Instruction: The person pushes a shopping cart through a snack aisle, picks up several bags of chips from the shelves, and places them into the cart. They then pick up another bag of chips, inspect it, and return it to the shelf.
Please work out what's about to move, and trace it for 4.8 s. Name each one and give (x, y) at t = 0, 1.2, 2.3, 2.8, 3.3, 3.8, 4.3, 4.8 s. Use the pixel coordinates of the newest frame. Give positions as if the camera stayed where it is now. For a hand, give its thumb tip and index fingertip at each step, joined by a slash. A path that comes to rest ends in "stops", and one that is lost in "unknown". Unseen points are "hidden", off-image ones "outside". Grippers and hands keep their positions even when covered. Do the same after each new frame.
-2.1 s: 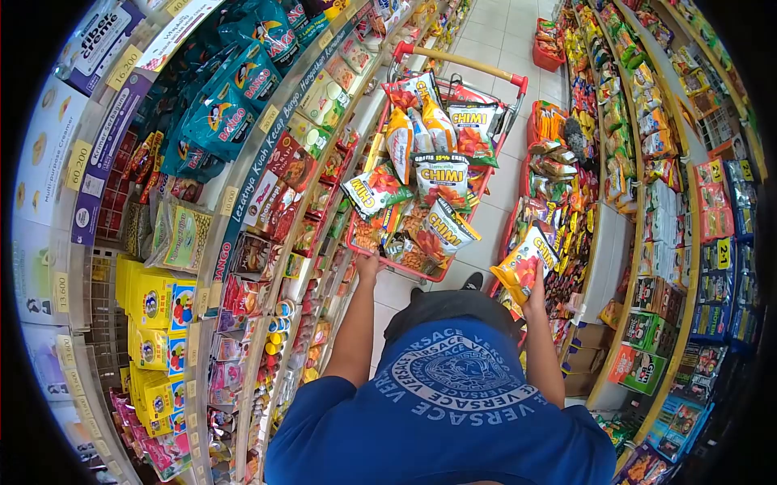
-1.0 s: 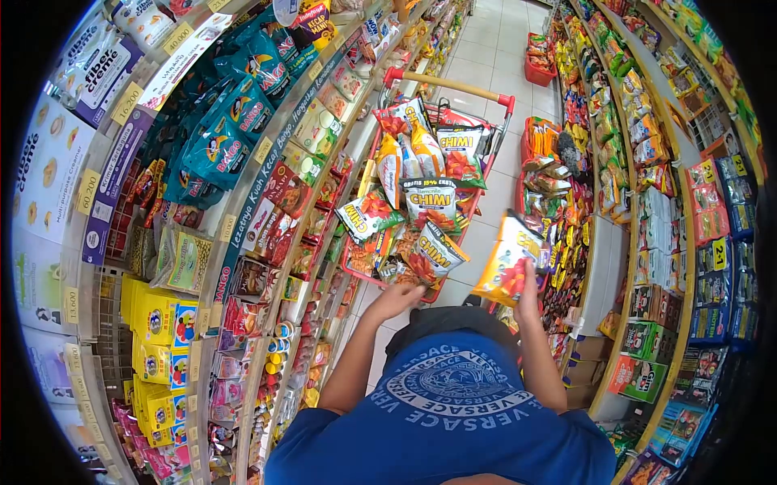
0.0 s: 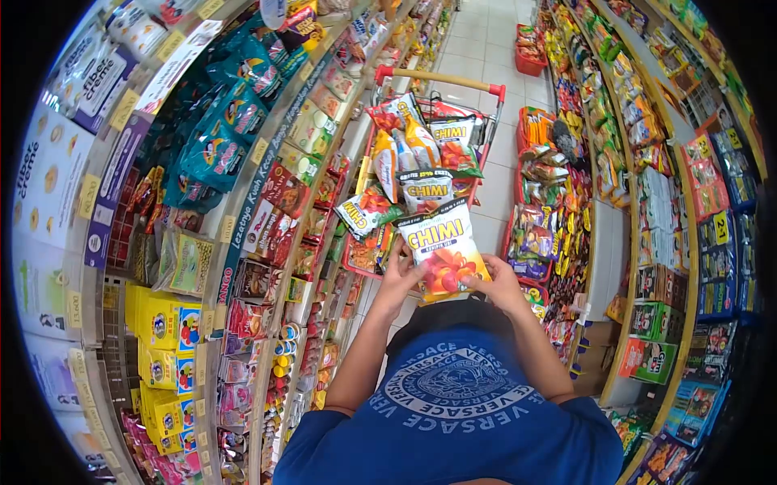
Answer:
yellow and white Chimi chip bag: (443, 251) (432, 252) (508, 243) (564, 200) (583, 216) (586, 212) (616, 205) (623, 205)
left hand: (424, 263)/(402, 242) (397, 240)/(391, 231) (469, 233)/(472, 233) (554, 169)/(547, 160) (493, 278)/(491, 277) (461, 314)/(459, 319) (456, 327)/(454, 331) (453, 324)/(452, 326)
right hand: (465, 279)/(469, 259) (459, 279)/(454, 269) (538, 249)/(521, 246) (573, 224)/(571, 207) (582, 223)/(583, 226) (587, 217)/(585, 219) (613, 211)/(623, 216) (624, 212)/(626, 217)

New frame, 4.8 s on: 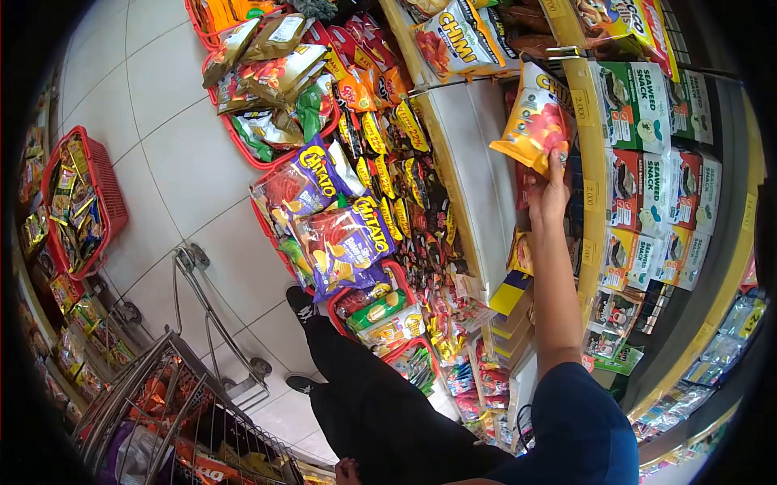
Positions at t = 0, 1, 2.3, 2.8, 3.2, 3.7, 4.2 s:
yellow and white Chimi chip bag: (537, 121) (524, 124) (508, 157) (519, 179) (495, 186) (424, 299) (501, 238)
left hand: (350, 462)/(349, 459) (358, 461)/(356, 457) (359, 461)/(359, 458) (357, 463)/(355, 460) (358, 463)/(356, 460) outside outside
right hand: (552, 152)/(548, 149) (551, 154)/(551, 150) (506, 191)/(502, 176) (522, 202)/(506, 185) (502, 205)/(503, 193) (456, 356)/(458, 296) (506, 255)/(513, 241)

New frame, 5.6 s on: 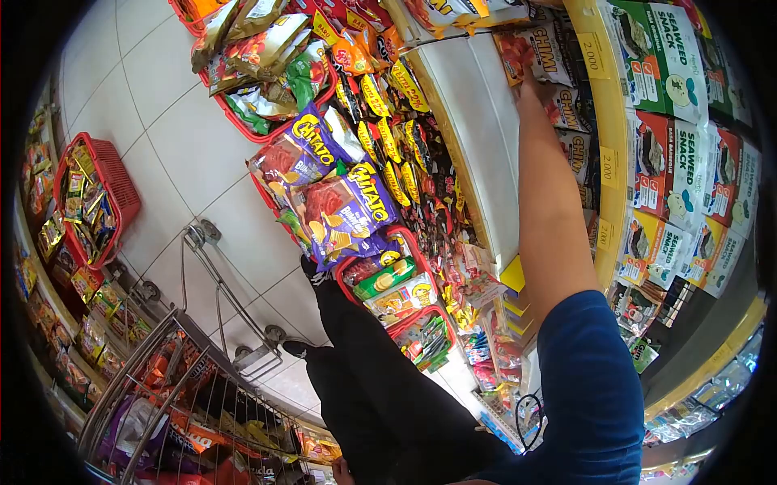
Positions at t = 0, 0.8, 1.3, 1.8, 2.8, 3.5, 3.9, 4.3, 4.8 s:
left hand: (344, 459)/(340, 454) (349, 459)/(349, 455) (345, 462)/(349, 459) outside unknown
right hand: (521, 65)/(540, 82) (535, 53)/(557, 83) (522, 81)/(522, 92) (328, 407)/(312, 396) unknown

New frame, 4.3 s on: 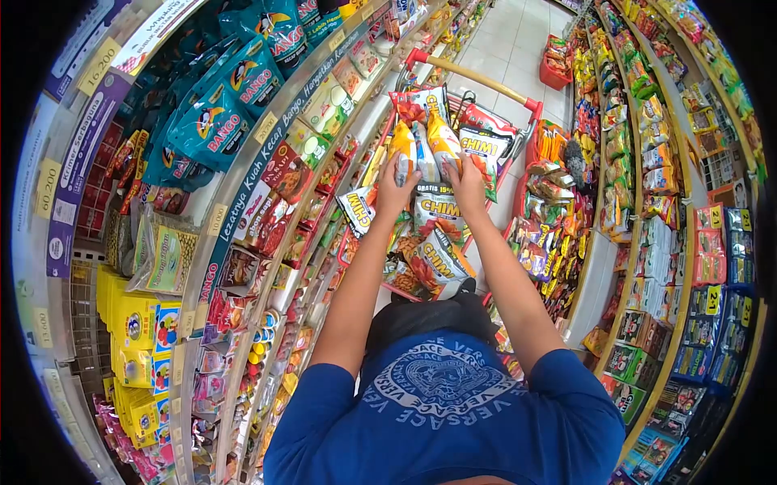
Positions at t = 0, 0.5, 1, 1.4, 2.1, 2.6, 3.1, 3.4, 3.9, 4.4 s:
green and white Chimi chip bag: (361, 207) (361, 207) (370, 213) (344, 237) (338, 270) (334, 274) (319, 277) (309, 282) (308, 264) (233, 293)
left hand: (419, 174)/(397, 154) (405, 180)/(391, 162) (374, 212)/(359, 213) (357, 225)/(348, 229) (354, 260)/(352, 262) (348, 265)/(357, 256) (334, 272)/(344, 260) (334, 271)/(343, 257) (345, 259)/(340, 248) (335, 247)/(331, 239)
right hand: (449, 166)/(461, 155) (449, 171)/(464, 156) (430, 220)/(423, 205) (429, 222)/(422, 214) (426, 228)/(419, 217) (425, 227)/(417, 217) (377, 258)/(372, 239) (355, 264)/(376, 219) (349, 246)/(369, 217) (348, 214)/(358, 196)

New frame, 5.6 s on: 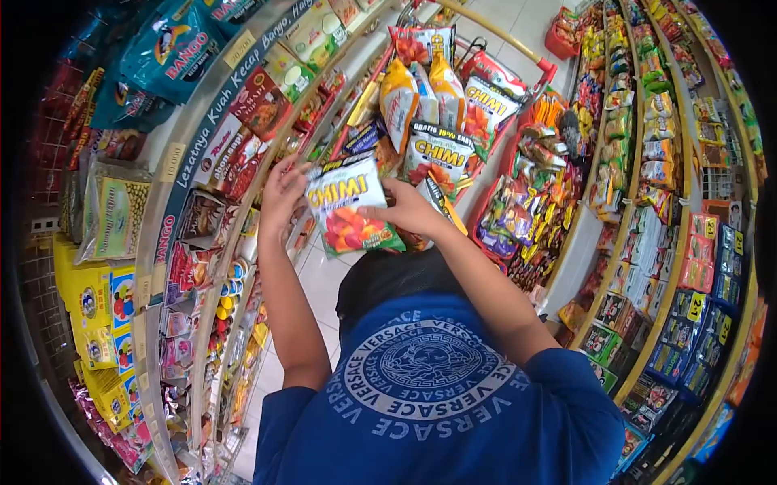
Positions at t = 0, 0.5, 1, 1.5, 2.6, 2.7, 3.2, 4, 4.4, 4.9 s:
red-trimmed shopping cart: (431, 133) (431, 133) (431, 133) (431, 133) (431, 133) (431, 133) (431, 133) (430, 122) (431, 119) (444, 120)
yellow and white Chimi chip bag: (437, 206) (437, 206) (437, 206) (426, 212) (535, 224) (536, 228) (548, 236) (545, 254) (540, 281) (552, 279)
green and white Chimi chip bag: (351, 204) (355, 213) (390, 191) (350, 191) (396, 202) stops
left hand: (312, 181)/(305, 161) (343, 237)/(332, 222) (364, 225)/(360, 213) (340, 205)/(333, 197) (383, 223)/(359, 200) (383, 223)/(357, 200) (353, 222)/(339, 212) (345, 226)/(347, 223) (353, 225)/(348, 221) (365, 219)/(358, 212)
right hand: (364, 212)/(368, 193) (387, 236)/(399, 210) (400, 220)/(412, 194) (440, 217)/(458, 196) (571, 228)/(554, 216) (570, 230)/(551, 215) (572, 238)/(556, 224) (565, 247)/(553, 244) (552, 279)/(548, 279) (559, 278)/(558, 281)

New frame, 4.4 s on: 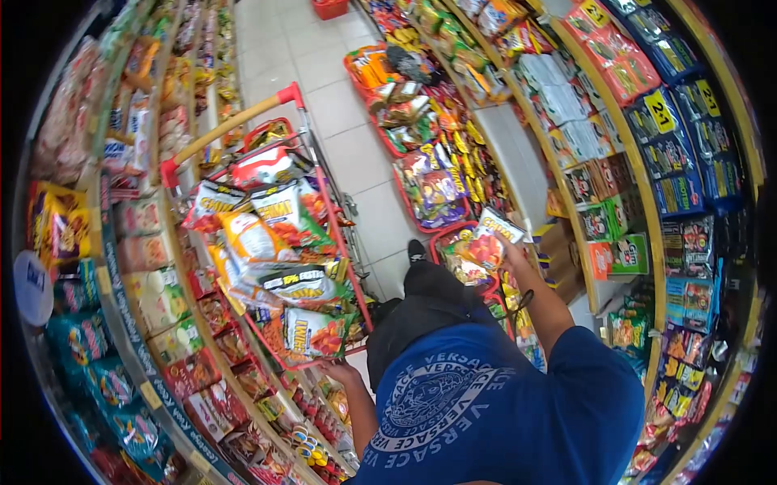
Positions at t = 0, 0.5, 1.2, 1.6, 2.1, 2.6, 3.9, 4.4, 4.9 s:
red-trimmed shopping cart: (273, 249) (279, 242) (286, 246) (277, 251) (279, 261) (279, 247) (331, 303) (362, 349) (389, 398)
yellow and white Chimi chip bag: (492, 239) (503, 221) (511, 134) (511, 112) (510, 112) (510, 112) hidden hidden hidden
left hand: (318, 359)/(315, 355) (317, 354)/(312, 348) (333, 367)/(337, 365) (335, 368)/(336, 370) (329, 368)/(328, 368) (331, 351)/(318, 354) (378, 397)/(376, 397) (402, 424)/(403, 422) (432, 446)/(433, 445)
right hand: (497, 232)/(497, 229) (506, 216)/(510, 214) (516, 130)/(525, 135) (518, 110)/(534, 120) (491, 144)/(503, 141) (335, 119)/(343, 100) (313, 175)/(319, 164) (342, 245)/(347, 232) (372, 328)/(371, 317)

